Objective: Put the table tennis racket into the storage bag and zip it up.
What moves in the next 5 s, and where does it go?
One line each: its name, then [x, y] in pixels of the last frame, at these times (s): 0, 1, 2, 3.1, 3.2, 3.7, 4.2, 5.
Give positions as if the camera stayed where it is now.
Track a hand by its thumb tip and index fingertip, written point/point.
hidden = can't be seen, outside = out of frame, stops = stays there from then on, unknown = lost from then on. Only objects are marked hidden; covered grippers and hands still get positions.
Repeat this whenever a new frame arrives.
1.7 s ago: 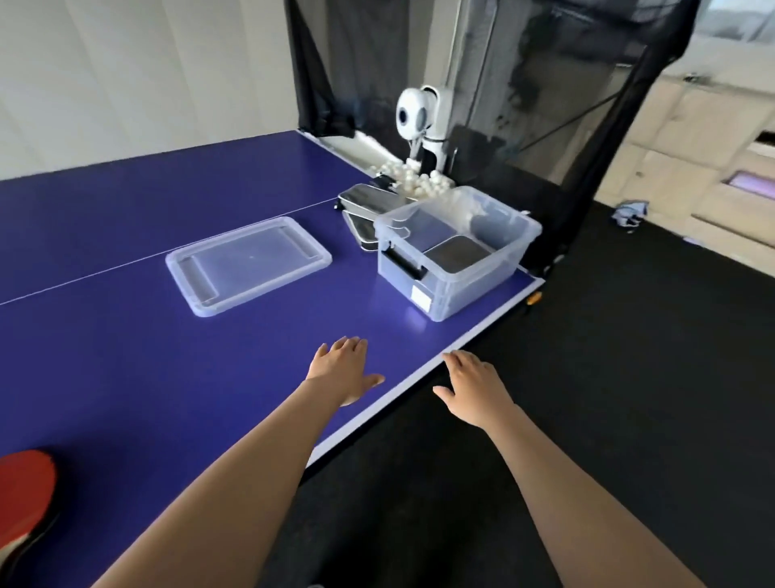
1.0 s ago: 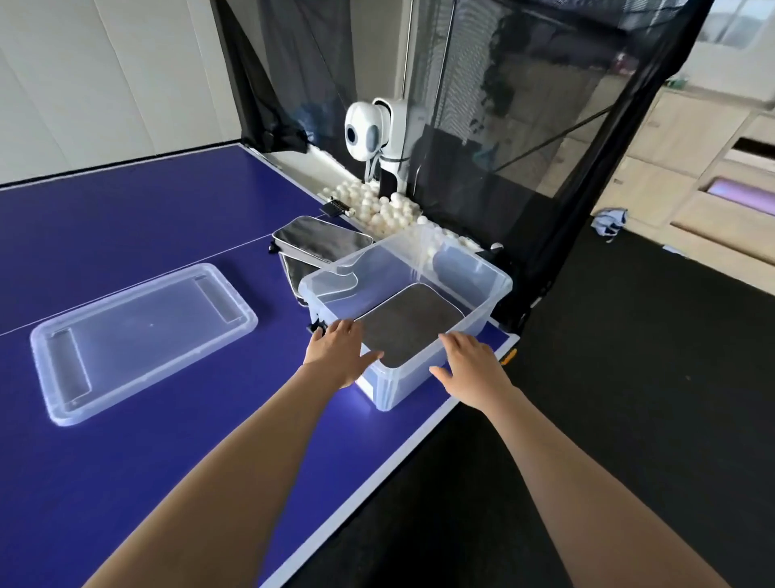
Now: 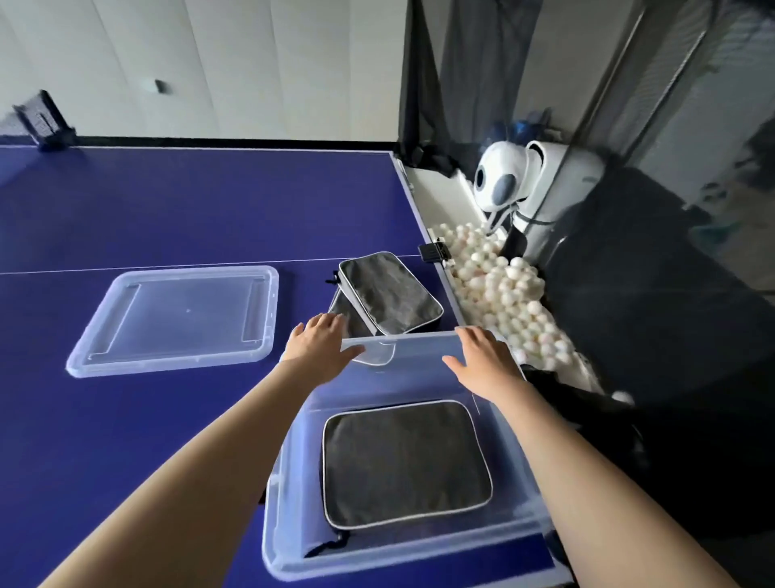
gray zippered racket bag: [389, 293] [391, 297] [366, 247] outside outside outside outside outside
left hand: [362, 344]/[343, 314] [368, 291]/[354, 306] [336, 249]/[316, 245] outside outside outside outside outside
right hand: [446, 354]/[458, 331] [409, 286]/[423, 279] [393, 245]/[412, 226] outside outside outside outside outside

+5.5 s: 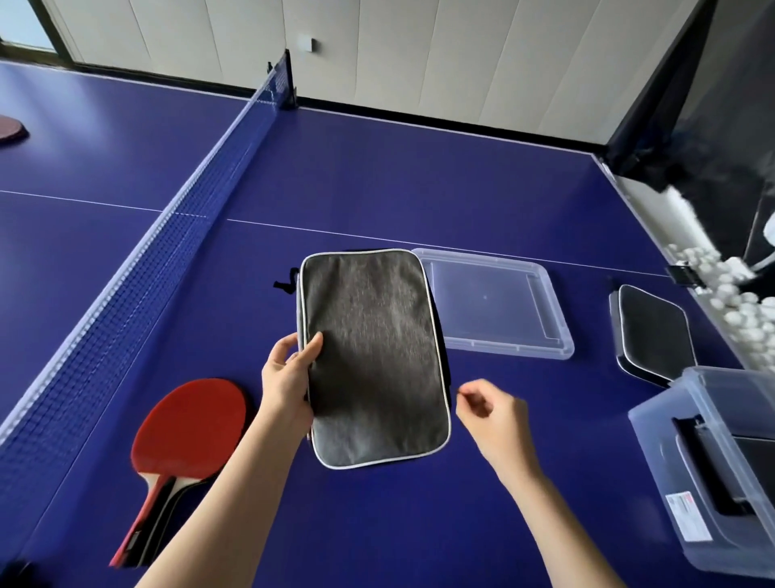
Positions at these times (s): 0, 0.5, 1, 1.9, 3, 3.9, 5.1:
gray zippered racket bag: [373, 358] [394, 357] [407, 383] [452, 440] [440, 465] [432, 460] [434, 461]
left hand: [324, 334]/[319, 337] [346, 342]/[332, 353] [364, 381]/[355, 395] [415, 417]/[379, 405] [335, 444]/[330, 414] [403, 499]/[380, 422] [165, 437]/[125, 420]
right hand: [462, 402]/[460, 399] [460, 458]/[463, 455] [413, 488]/[419, 488] [512, 450]/[495, 456] [548, 452]/[540, 476] [473, 484]/[480, 437] [266, 445]/[290, 422]

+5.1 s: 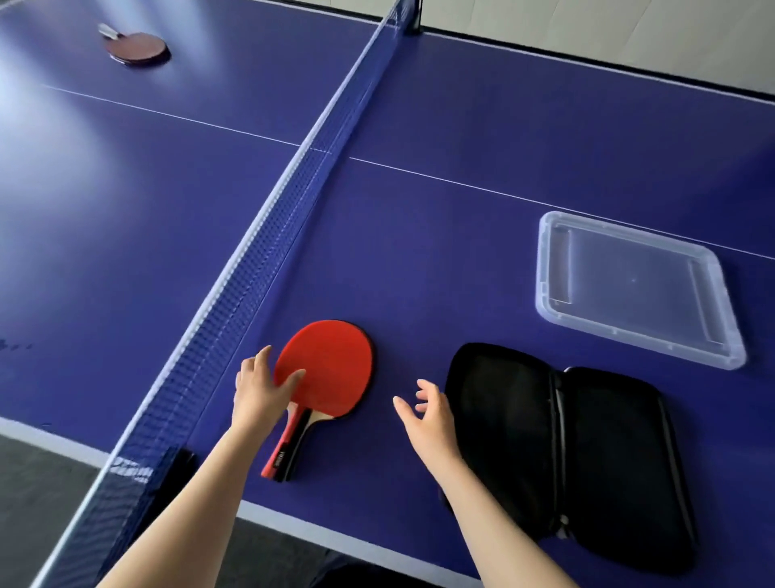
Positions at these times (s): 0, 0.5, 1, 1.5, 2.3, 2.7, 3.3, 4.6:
gray zippered racket bag: [563, 451] [563, 451] [563, 451] [563, 451] [563, 451] [563, 451] [563, 451] [621, 457]
red table tennis racket stack: [318, 383] [319, 383] [345, 378] [479, 404] [623, 441] [619, 437] [626, 439] hidden
left hand: [302, 370]/[266, 347] [305, 373]/[286, 358] [330, 368]/[307, 353] [469, 391]/[437, 370] [602, 437]/[569, 419] [599, 432]/[566, 416] [464, 435]/[425, 418] [582, 444]/[554, 424]
right hand: [396, 399]/[415, 380] [345, 388]/[370, 378] [376, 382]/[394, 369] [515, 417]/[530, 403] [667, 448]/[667, 437] [663, 443]/[671, 433] [693, 507]/[705, 493] [713, 465]/[720, 475]

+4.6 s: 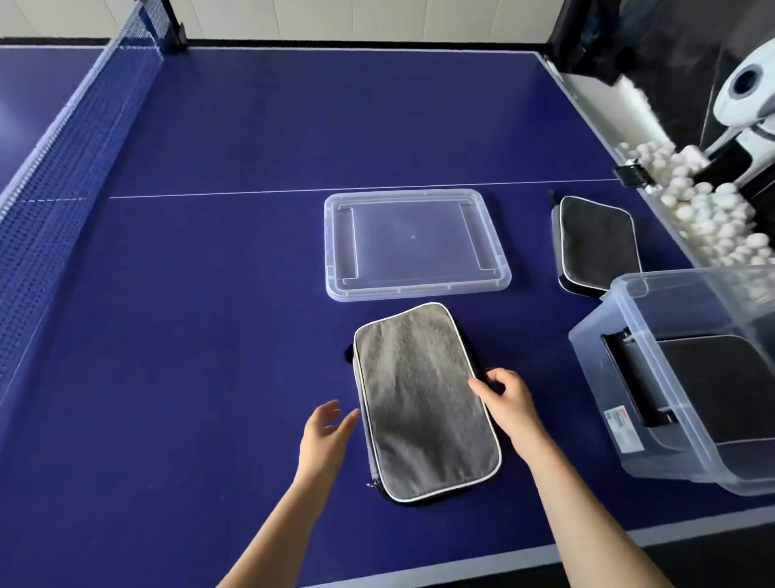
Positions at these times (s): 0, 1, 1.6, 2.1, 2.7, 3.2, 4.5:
gray zippered racket bag: [424, 402] [425, 410] [425, 401] [367, 344] [329, 330] [314, 327] [303, 382]
left hand: [356, 412]/[340, 401] [407, 397]/[380, 395] [404, 393]/[376, 386] [349, 345]/[322, 362] [305, 333]/[280, 351] [281, 332]/[255, 346] [281, 396]/[258, 399]
right hand: [471, 383]/[479, 389] [475, 393]/[469, 385] [485, 385]/[488, 371] [380, 447]/[398, 453] [368, 439]/[373, 447] [392, 408]/[404, 413] [385, 437]/[396, 446]

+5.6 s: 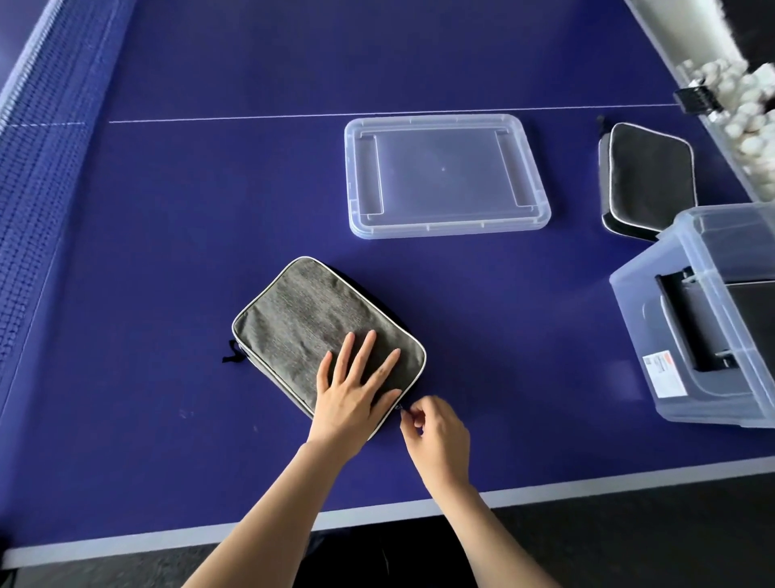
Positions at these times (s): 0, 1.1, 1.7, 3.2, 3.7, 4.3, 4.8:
gray zippered racket bag: [327, 346] [332, 349] [337, 352] [339, 336] [337, 327] [316, 353] [327, 356]
left hand: [393, 389]/[390, 355] [396, 388]/[393, 356] [298, 365]/[269, 358] [309, 331]/[284, 292] [329, 318]/[302, 271] [358, 323]/[334, 288] [324, 322]/[304, 273]
right hand: [404, 414]/[415, 418] [406, 318]/[416, 318] [377, 296]/[385, 295] [420, 230]/[417, 226] [427, 217]/[424, 216] [364, 254]/[362, 255] [398, 262]/[430, 205]

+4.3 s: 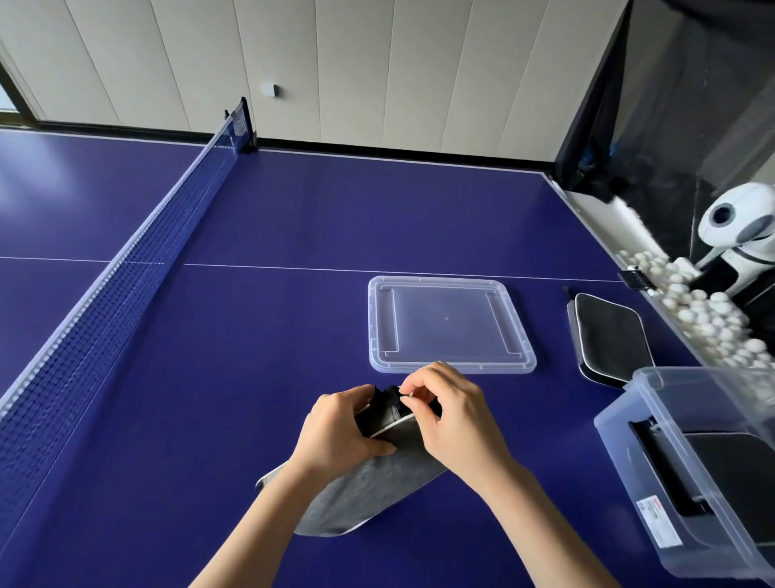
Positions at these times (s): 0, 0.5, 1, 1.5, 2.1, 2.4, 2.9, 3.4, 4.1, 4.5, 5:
gray zippered racket bag: [363, 473] [372, 476] [376, 501] [461, 550] outside outside outside outside outside outside [758, 477]
left hand: [394, 448]/[376, 417] [373, 445]/[356, 403] [346, 434]/[345, 421] [425, 517]/[425, 460] [721, 561]/[676, 483] outside outside outside/[761, 375] [749, 395]/[730, 392] outside/[731, 438] [734, 499]/[671, 458]
right hand: [409, 393]/[409, 394] [430, 400]/[454, 360] [419, 481]/[429, 456] [505, 545]/[510, 528] outside outside outside outside outside outside outside

